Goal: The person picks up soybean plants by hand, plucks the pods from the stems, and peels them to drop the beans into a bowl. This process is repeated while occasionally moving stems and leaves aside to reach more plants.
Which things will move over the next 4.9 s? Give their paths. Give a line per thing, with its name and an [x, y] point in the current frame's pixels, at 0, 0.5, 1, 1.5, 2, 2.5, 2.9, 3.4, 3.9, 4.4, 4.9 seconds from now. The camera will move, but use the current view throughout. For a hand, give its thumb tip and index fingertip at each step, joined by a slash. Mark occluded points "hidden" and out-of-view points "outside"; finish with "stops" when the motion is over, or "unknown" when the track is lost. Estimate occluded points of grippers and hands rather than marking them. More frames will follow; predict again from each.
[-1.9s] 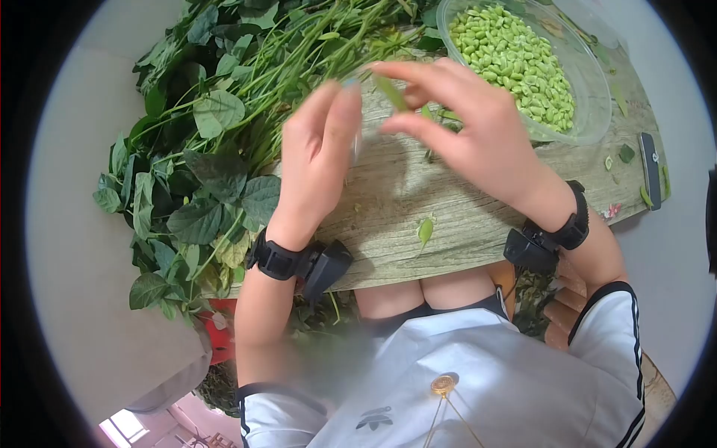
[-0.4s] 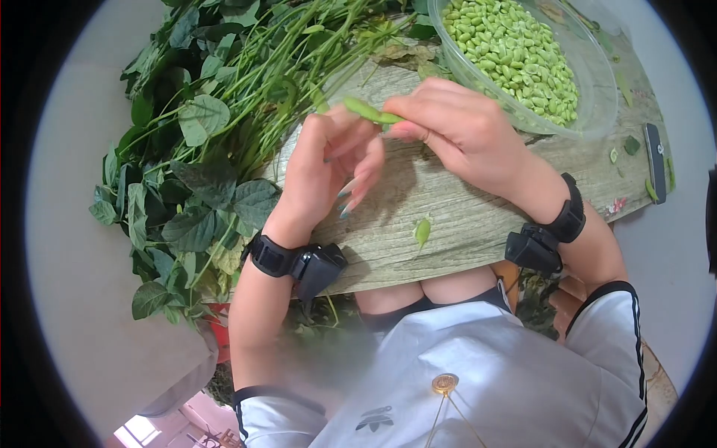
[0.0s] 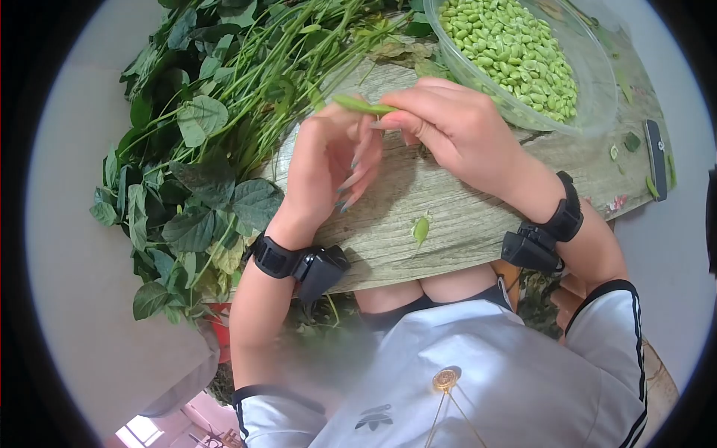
green soybean pod: [362, 105] [362, 108] [356, 110] [372, 110] [376, 119] [380, 126] [375, 129] [375, 115] [377, 113] [374, 112] [376, 133]
left hand: [336, 104]/[367, 135] [332, 102]/[366, 134] [348, 112]/[373, 135] [361, 115]/[381, 130] [381, 116]/[385, 131] [369, 129]/[377, 147] [355, 121]/[379, 153] [302, 110]/[336, 114] [497, 7]/outside [356, 84]/[366, 103] [370, 117]/[381, 137]
right hand: [395, 123]/[384, 104] [394, 128]/[388, 112] [387, 118]/[381, 125] [394, 91]/[396, 140] [394, 96]/[389, 138] [385, 108]/[387, 143] [387, 111]/[384, 141] [396, 93]/[399, 139] [395, 92]/[398, 138] [404, 86]/[390, 119] [398, 100]/[386, 132]

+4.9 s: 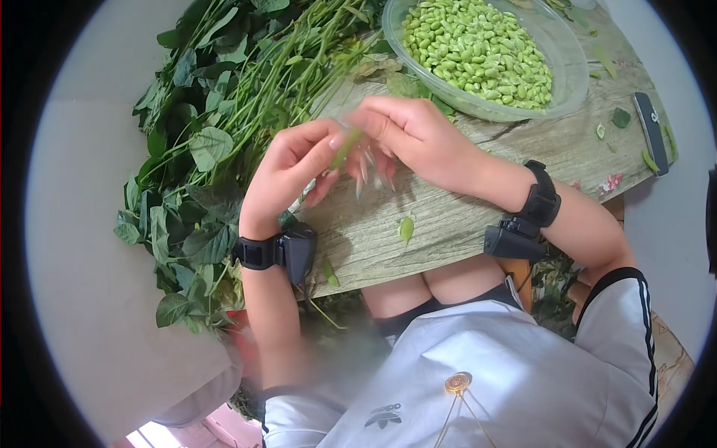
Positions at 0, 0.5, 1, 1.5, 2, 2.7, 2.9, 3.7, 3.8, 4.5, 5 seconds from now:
green soybean pod: [346, 147] [361, 123] [364, 126] [319, 96] [366, 128] [349, 99] [355, 97] [335, 117] [334, 115] [333, 119] [343, 116]
left hand: [339, 134]/[355, 149] [354, 135]/[353, 146] [351, 132]/[363, 144] [306, 111]/[320, 120] [355, 142]/[363, 146] [335, 121]/[349, 133] [339, 115]/[352, 129] [325, 127]/[342, 111] [327, 127]/[347, 112] [320, 114]/[346, 119] [338, 122]/[346, 123]
right hand: [355, 116]/[355, 144] [357, 99]/[376, 144] [366, 87]/[395, 146] [363, 102]/[371, 74] [352, 142]/[384, 134] [448, 6]/[378, 26] outside [360, 125]/[323, 93] [358, 125]/[325, 87] [356, 118]/[330, 72] [357, 114]/[343, 71]

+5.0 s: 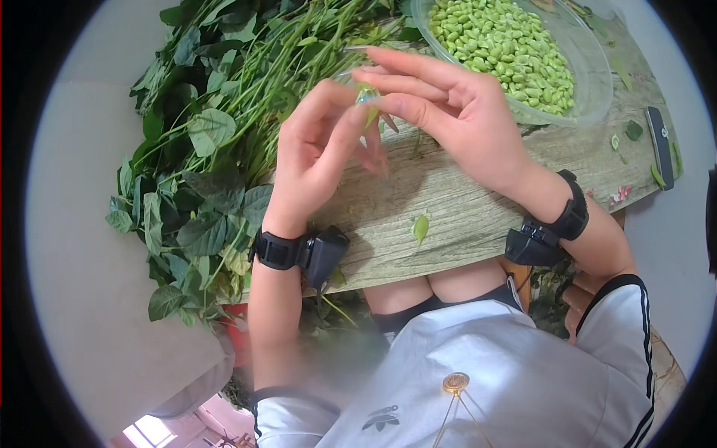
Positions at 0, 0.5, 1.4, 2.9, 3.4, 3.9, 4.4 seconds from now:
green soybean pod: [367, 103] [366, 105] [399, 146] stops
left hand: [363, 109]/[371, 111] [358, 111]/[370, 112] [367, 106]/[386, 112] [345, 116]/[360, 154] [381, 133]/[367, 130] [406, 167]/[387, 113] [205, 198]/[191, 175]
right hand: [388, 102]/[372, 53] [394, 98]/[375, 49] [409, 86]/[377, 36] [386, 126]/[379, 110] outside outside [430, 54]/[393, 42]

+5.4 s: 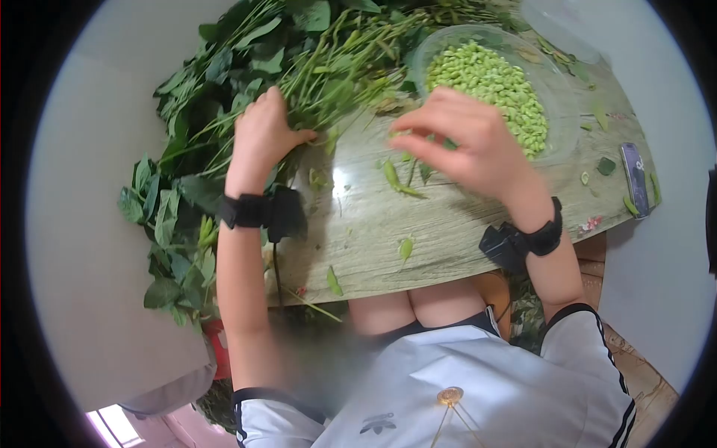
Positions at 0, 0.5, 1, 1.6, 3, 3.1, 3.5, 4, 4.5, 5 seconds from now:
bunch of leafy soybean plants: [280, 103] [272, 62] [291, 43] [266, 80] [253, 110] stops
left hand: [305, 135]/[279, 109] [272, 81]/[265, 54] [310, 58]/[298, 31] [278, 72]/[254, 50] [202, 155]/[217, 136] [191, 184]/[205, 167] [204, 221]/[203, 197] [220, 195]/[207, 187] [233, 224]/[217, 208] [227, 221]/[221, 214]
right hand: [399, 144]/[402, 134] [400, 160]/[410, 139] [657, 287]/[607, 319] [608, 418]/[515, 431] [339, 205]/[348, 180] [348, 203]/[357, 179] [349, 202]/[351, 183] [295, 230]/[311, 213] [233, 212]/[262, 219] [238, 219]/[257, 210]

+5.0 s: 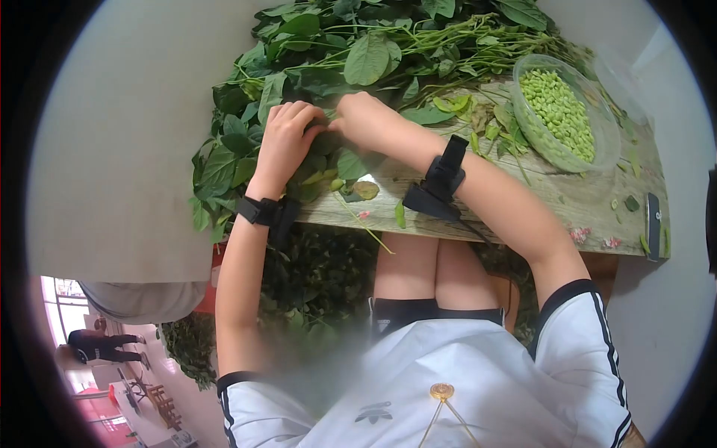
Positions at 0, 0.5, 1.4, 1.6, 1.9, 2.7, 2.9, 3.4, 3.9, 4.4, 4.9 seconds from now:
short soybean stem piece: [330, 118] [370, 107] [457, 93] [475, 90] [486, 100] [489, 113] [481, 117] [461, 125] [533, 130] hidden hidden
green soybean pod: hidden hidden hidden hidden hidden [473, 152] [444, 171] [424, 178] [374, 96] [467, 146] [502, 156]
green soybean pod: hidden hidden hidden [485, 140] [488, 153] [494, 187] stops
left hand: [319, 127]/[320, 117] [323, 113]/[325, 99] [445, 105]/[451, 78] [453, 90]/[448, 85] [479, 107]/[469, 115] [477, 120]/[466, 134] [464, 132]/[439, 144] [453, 147]/[423, 150] [378, 68]/[384, 84] [478, 120]/[480, 133] [468, 127]/[460, 135]
right hand: [330, 130]/[350, 130] [336, 120]/[343, 123] [471, 98]/[463, 120] [490, 97]/[477, 112] [495, 97]/[488, 104] [486, 113]/[493, 113] [483, 120]/[485, 113] [468, 124]/[473, 119] [529, 134]/[530, 122] [500, 141]/[500, 124] [511, 132]/[509, 131]

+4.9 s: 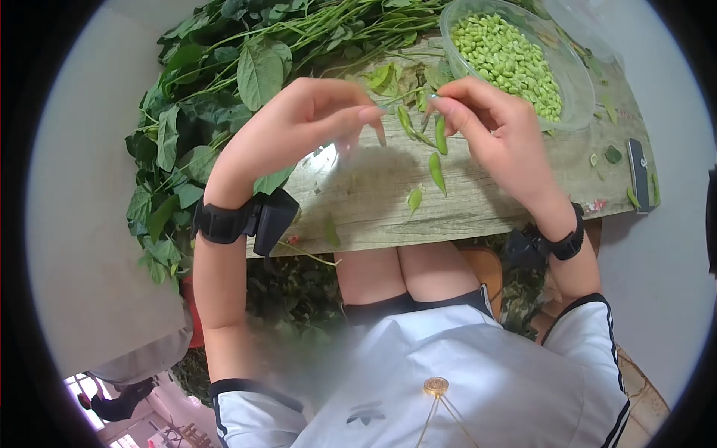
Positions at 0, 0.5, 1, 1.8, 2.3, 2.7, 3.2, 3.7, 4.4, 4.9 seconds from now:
green soybean pod: hidden hidden hidden hidden [431, 64] [383, 87] [402, 91] [403, 89] [393, 91] [393, 97]
left hand: [376, 115]/[373, 124] [312, 132]/[329, 158] [385, 153]/[400, 131] [316, 219]/[298, 166] [412, 90]/[425, 72] [368, 79]/[373, 87] [365, 65]/[382, 117] [383, 83]/[398, 107] [384, 94]/[404, 105] [412, 87]/[418, 120]
right hand: [442, 107]/[440, 103] [485, 144]/[474, 142] [471, 145]/[458, 143] [426, 153]/[426, 123] [439, 90]/[420, 83] [397, 101]/[405, 85] [407, 106]/[418, 87] [414, 109]/[426, 92] [408, 92]/[417, 128] [411, 83]/[414, 123]

